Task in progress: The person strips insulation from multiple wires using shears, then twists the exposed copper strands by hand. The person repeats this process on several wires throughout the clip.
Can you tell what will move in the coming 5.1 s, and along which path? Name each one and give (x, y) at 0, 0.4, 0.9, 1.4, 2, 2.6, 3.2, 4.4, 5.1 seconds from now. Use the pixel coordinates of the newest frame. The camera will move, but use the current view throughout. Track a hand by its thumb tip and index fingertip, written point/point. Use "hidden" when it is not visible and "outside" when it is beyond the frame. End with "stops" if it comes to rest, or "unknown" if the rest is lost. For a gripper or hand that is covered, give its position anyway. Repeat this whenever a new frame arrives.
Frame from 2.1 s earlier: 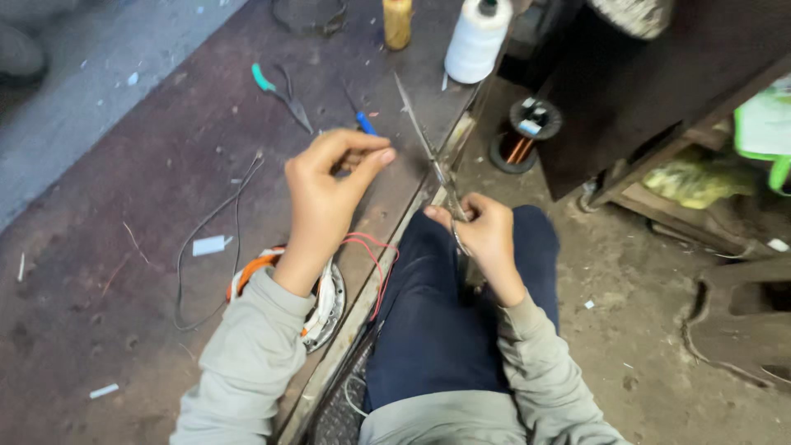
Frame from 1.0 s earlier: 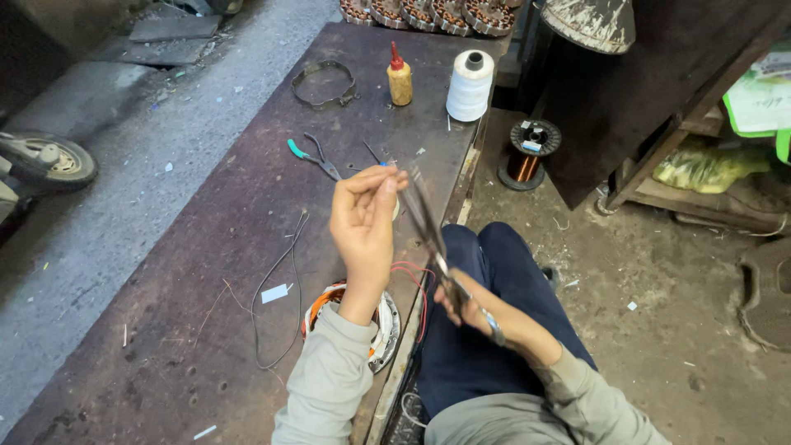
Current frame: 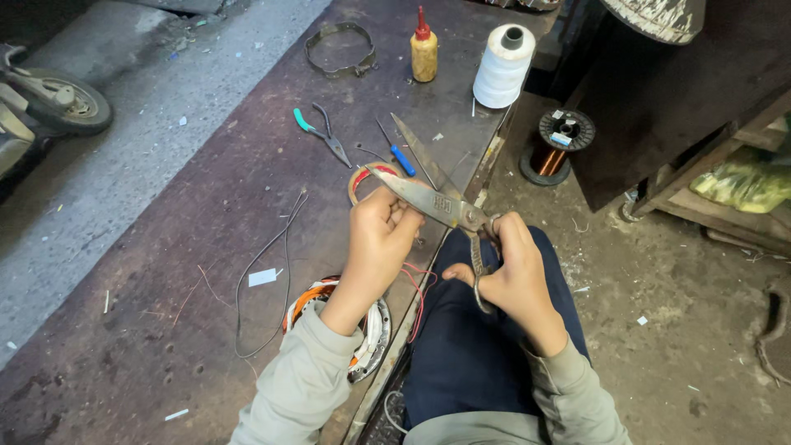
large metal shears: (460, 213) (458, 214) (467, 221) (472, 215) (474, 227) (476, 223) (493, 122) (431, 168) (431, 168)
short thin insulated copper wire: (442, 183) (435, 172) (461, 196) (456, 188) (473, 202) (464, 187) (451, 193) (454, 214) (388, 193)
left hand: (420, 206)/(425, 195) (416, 204)/(418, 198) (434, 212)/(445, 202) (434, 207)/(432, 212) (438, 227)/(450, 213) (445, 217)/(440, 218) (431, 209)/(437, 205) (444, 226)/(440, 216) (385, 188)/(383, 192)
right hand: (441, 277)/(492, 239) (443, 272)/(485, 245) (446, 292)/(491, 236) (452, 265)/(495, 245) (445, 301)/(498, 243) (452, 273)/(498, 260) (469, 165)/(467, 179) (468, 192)/(465, 210) (713, 183)/(690, 186)

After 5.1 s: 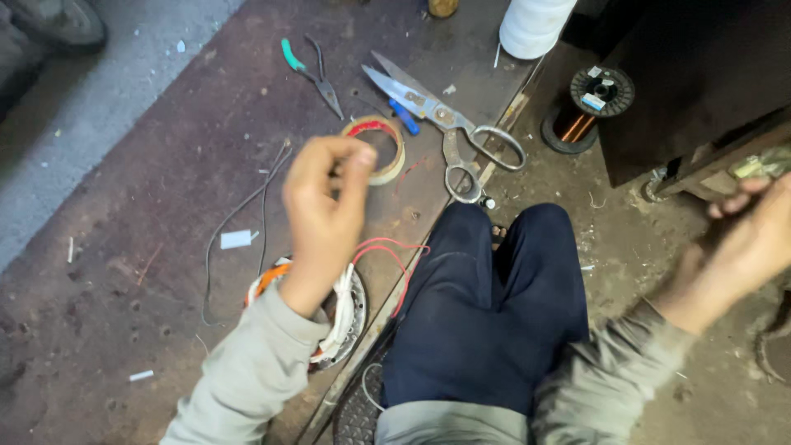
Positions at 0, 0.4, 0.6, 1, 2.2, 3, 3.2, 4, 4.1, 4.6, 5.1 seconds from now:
short thin insulated copper wire: (373, 153) (436, 172) (442, 189) (447, 194) (440, 186) (439, 190) (434, 188) (434, 187) (435, 185) (431, 181) (399, 196)
left hand: (369, 147)/(367, 151) (424, 175)/(419, 172) (431, 188)/(429, 183) (431, 194)/(431, 185) (426, 188)/(421, 179) (425, 190)/(424, 183) (422, 186)/(420, 182) (417, 187)/(417, 180) (419, 190)/(419, 182) (422, 190)/(422, 174) (420, 189)/(399, 185)
right hand: outside/(765, 166) (587, 172)/(612, 137) (452, 218)/(459, 178) (469, 194)/(465, 196) (485, 212)/(494, 205) (485, 214)/(472, 229) (492, 193)/(486, 219) (498, 191)/(494, 217) (517, 183)/(505, 206) (520, 148)/(523, 142) (469, 187)/(485, 146)

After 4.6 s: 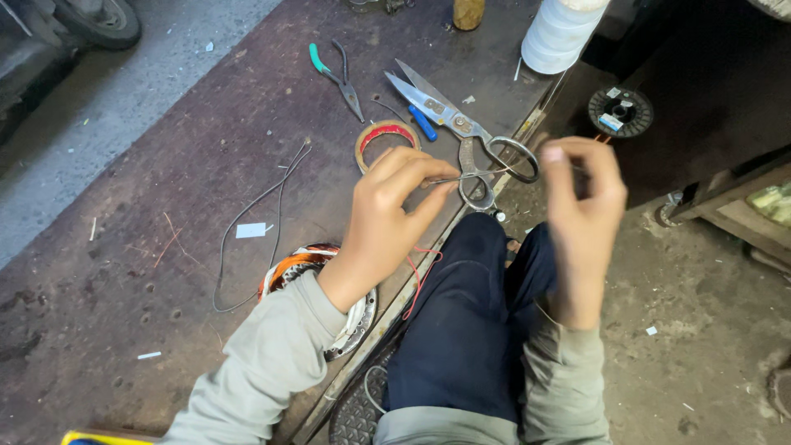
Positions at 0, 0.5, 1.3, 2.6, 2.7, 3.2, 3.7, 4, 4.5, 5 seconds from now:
large metal shears: (460, 124) (477, 127) (463, 170) (456, 175) (455, 175) (459, 171) (486, 171) (476, 177) (653, 104) (509, 176)
short thin insulated copper wire: (457, 179) (424, 192) (398, 136) (411, 149) (409, 150) (408, 148) (411, 124) (409, 127) (419, 158) (404, 125)
left hand: (447, 188)/(449, 172) (446, 187)/(425, 181) (398, 144)/(383, 109) (407, 164)/(379, 102) (407, 160)/(380, 107) (404, 161)/(374, 127) (396, 146)/(400, 127) (393, 143)/(398, 129) (415, 159)/(413, 152) (395, 146)/(395, 136)
right hand: (547, 154)/(550, 149) (490, 190)/(509, 151) (446, 248)/(480, 194) (436, 246)/(484, 204) (438, 241)/(487, 205) (443, 235)/(490, 201) (491, 240)/(504, 205) (481, 239)/(490, 220) (648, 141)/(600, 156) (523, 239)/(532, 209)

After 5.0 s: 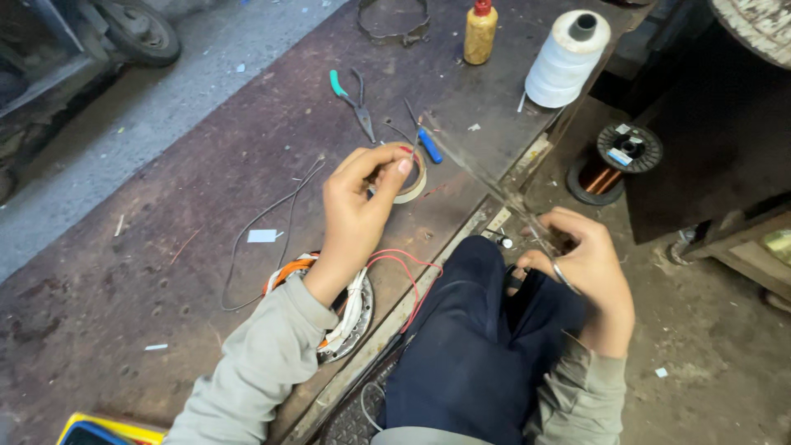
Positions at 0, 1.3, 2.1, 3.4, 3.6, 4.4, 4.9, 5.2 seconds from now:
large metal shears: (510, 201) (444, 188) (563, 168) (472, 178) (456, 178) (441, 173) (461, 166) (583, 151)
short thin insulated copper wire: (414, 148) (395, 139) (404, 149) (384, 132) (384, 130) (393, 132) (413, 140) (417, 159)
left hand: (406, 165)/(406, 157) (388, 148)/(390, 140) (394, 158)/(397, 153) (367, 145)/(376, 135) (370, 147)/(378, 137) (381, 159)/(390, 145) (402, 166)/(411, 158) (407, 177)/(417, 161)
right hand: (522, 261)/(531, 234) (440, 237)/(449, 238) (549, 211)/(551, 212) (477, 232)/(492, 232) (457, 225)/(469, 227) (432, 217)/(441, 230) (445, 205)/(456, 224) (561, 182)/(547, 205)

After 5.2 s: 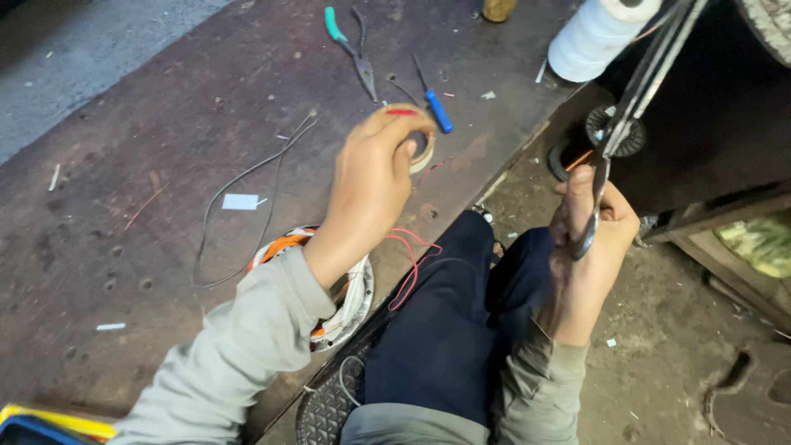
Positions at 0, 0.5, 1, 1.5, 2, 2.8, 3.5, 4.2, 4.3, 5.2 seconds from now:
large metal shears: (617, 133) (476, 143) (460, 151) (539, 135) (493, 139) (471, 123) stops
short thin insulated copper wire: (426, 124) (419, 89) (441, 122) (406, 119) (386, 92) (439, 134) (477, 182) (467, 180) (465, 178) (469, 184)
left hand: (412, 144)/(426, 125) (424, 112)/(403, 66) (422, 134)/(425, 138) (399, 123)/(416, 129) (361, 91)/(389, 96) (383, 85)/(398, 108) (459, 188)/(457, 180) (453, 185)/(448, 173) (453, 183)/(448, 171) (452, 186)/(454, 172)
right hand: (588, 167)/(564, 190) (464, 198)/(483, 210) (457, 205)/(473, 214) (520, 168)/(524, 205) (479, 182)/(510, 187) (478, 184)/(482, 172) (513, 177)/(500, 213) (512, 177)/(497, 200) (495, 204)/(511, 183) (455, 188)/(467, 200)

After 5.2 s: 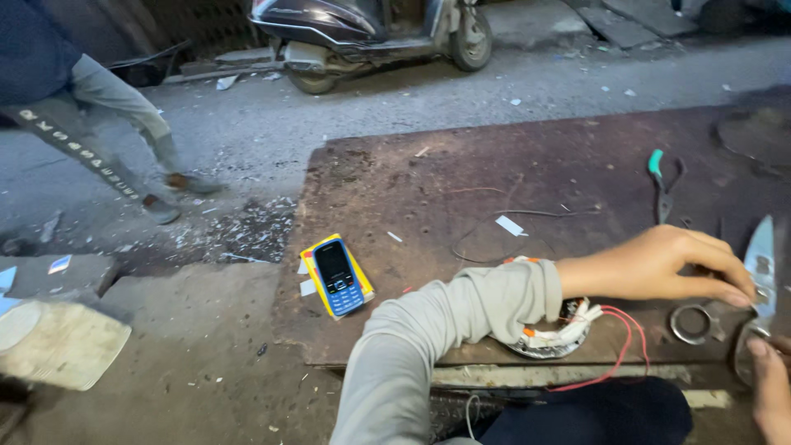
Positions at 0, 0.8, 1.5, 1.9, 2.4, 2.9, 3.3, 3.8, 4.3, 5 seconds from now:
large metal shears: (763, 303) (763, 303) (763, 303) (763, 303) (763, 303) (763, 303) (763, 303) (763, 303) (753, 304) (738, 362)
short thin insulated copper wire: (756, 311) (776, 303) (784, 311) (789, 303) (782, 304) (784, 311) (760, 318) (739, 303) (732, 246) (764, 278)
left hand: (733, 304)/(740, 296) (764, 295)/(767, 284) (764, 296)/(764, 285) (762, 289)/(763, 282) (761, 290)/(759, 282) (760, 308)/(789, 276) (748, 321)/(759, 311) (737, 294)/(729, 284) (738, 246)/(728, 237) (753, 273)/(749, 269)
right hand: (741, 304)/(746, 322) outside outside outside outside outside (776, 320)/(750, 347) (735, 317)/(776, 327) (698, 344)/(763, 360) (683, 398)/(680, 394)

